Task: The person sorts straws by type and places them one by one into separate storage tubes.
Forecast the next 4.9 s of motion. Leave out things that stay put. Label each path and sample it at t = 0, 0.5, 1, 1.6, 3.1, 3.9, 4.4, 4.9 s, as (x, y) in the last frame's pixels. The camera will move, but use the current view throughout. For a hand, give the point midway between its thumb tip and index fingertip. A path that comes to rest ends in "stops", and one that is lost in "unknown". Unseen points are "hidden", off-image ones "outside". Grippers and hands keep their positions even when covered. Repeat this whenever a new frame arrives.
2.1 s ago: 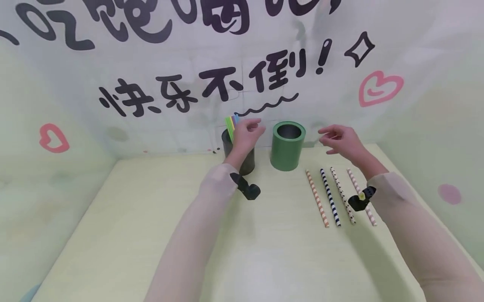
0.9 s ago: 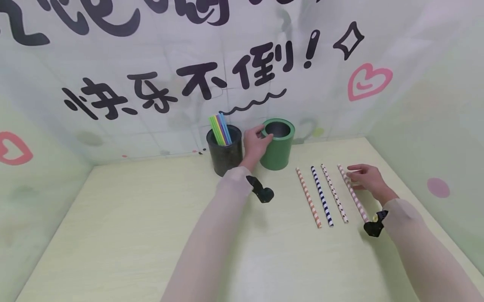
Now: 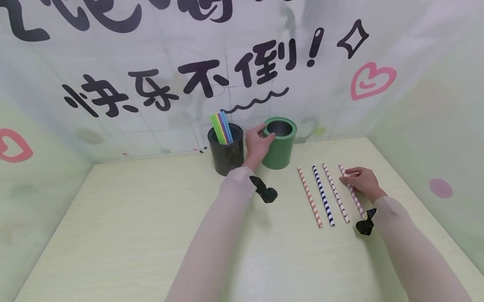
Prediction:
pink and white striped straw: (353, 193) (354, 193) (354, 178) (332, 133) (288, 102) (278, 123) (275, 125) (274, 127)
right hand: (336, 176) (337, 175) (338, 157) (319, 112) (282, 86) (271, 114) (268, 119) (267, 122)

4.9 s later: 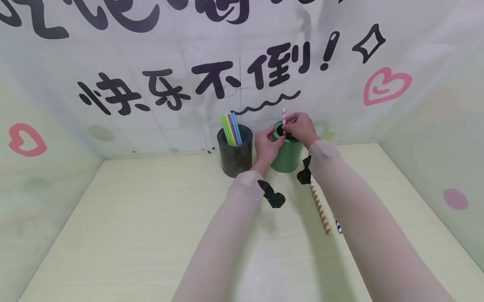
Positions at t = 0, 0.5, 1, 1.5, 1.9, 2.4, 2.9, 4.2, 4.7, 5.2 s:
white straw with dark spots: (345, 199) (345, 199) (345, 199) (345, 199) (345, 199) (345, 199) (345, 198) (346, 175) (337, 149) (327, 127)
right hand: (277, 125) (278, 123) (283, 119) (307, 124) (323, 146) (330, 165) (326, 170) (327, 145) (320, 119) (311, 92)

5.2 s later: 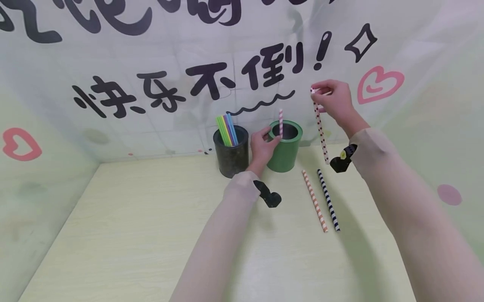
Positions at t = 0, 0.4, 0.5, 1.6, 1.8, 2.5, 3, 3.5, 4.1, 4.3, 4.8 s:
white straw with dark spots: (320, 126) (309, 111) (306, 107) (293, 110) (291, 118) (288, 128) (287, 129) (283, 129) stops
right hand: (305, 91) (294, 73) (290, 69) (286, 80) (284, 92) (281, 110) (279, 113) (276, 113) (282, 114) (290, 115) (310, 130)

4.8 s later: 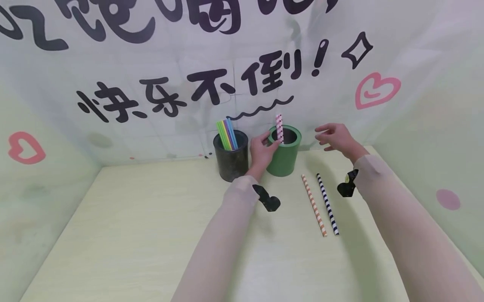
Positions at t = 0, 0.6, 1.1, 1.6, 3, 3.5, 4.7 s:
navy and white striped straw: (327, 204) (327, 204) (327, 204) (325, 203) (335, 197) (332, 179) (305, 116)
right hand: (308, 134) (315, 162) (313, 174) (312, 176) (317, 168) (317, 148) (296, 80)

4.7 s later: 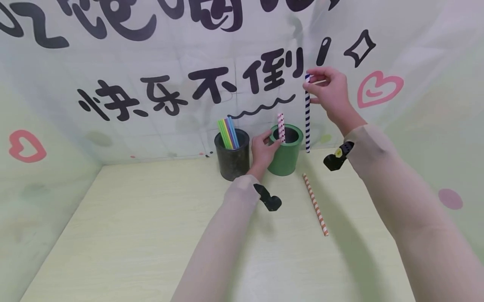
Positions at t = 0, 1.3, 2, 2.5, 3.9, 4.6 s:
navy and white striped straw: (308, 115) (295, 126) (290, 131) stops
right hand: (298, 78) (288, 103) (283, 116) (280, 117) (298, 145) (298, 172)

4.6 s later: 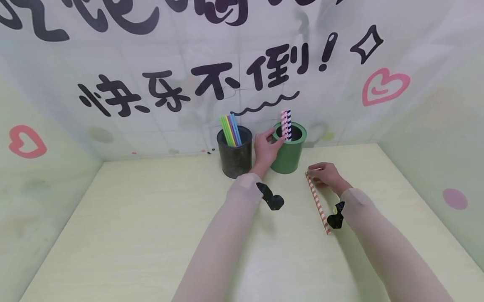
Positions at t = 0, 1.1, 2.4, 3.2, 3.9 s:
orange and white striped straw: (318, 203) (318, 203) (319, 190) (315, 130) (305, 105)
right hand: (301, 171) (300, 175) (306, 158) (308, 96) (297, 71)

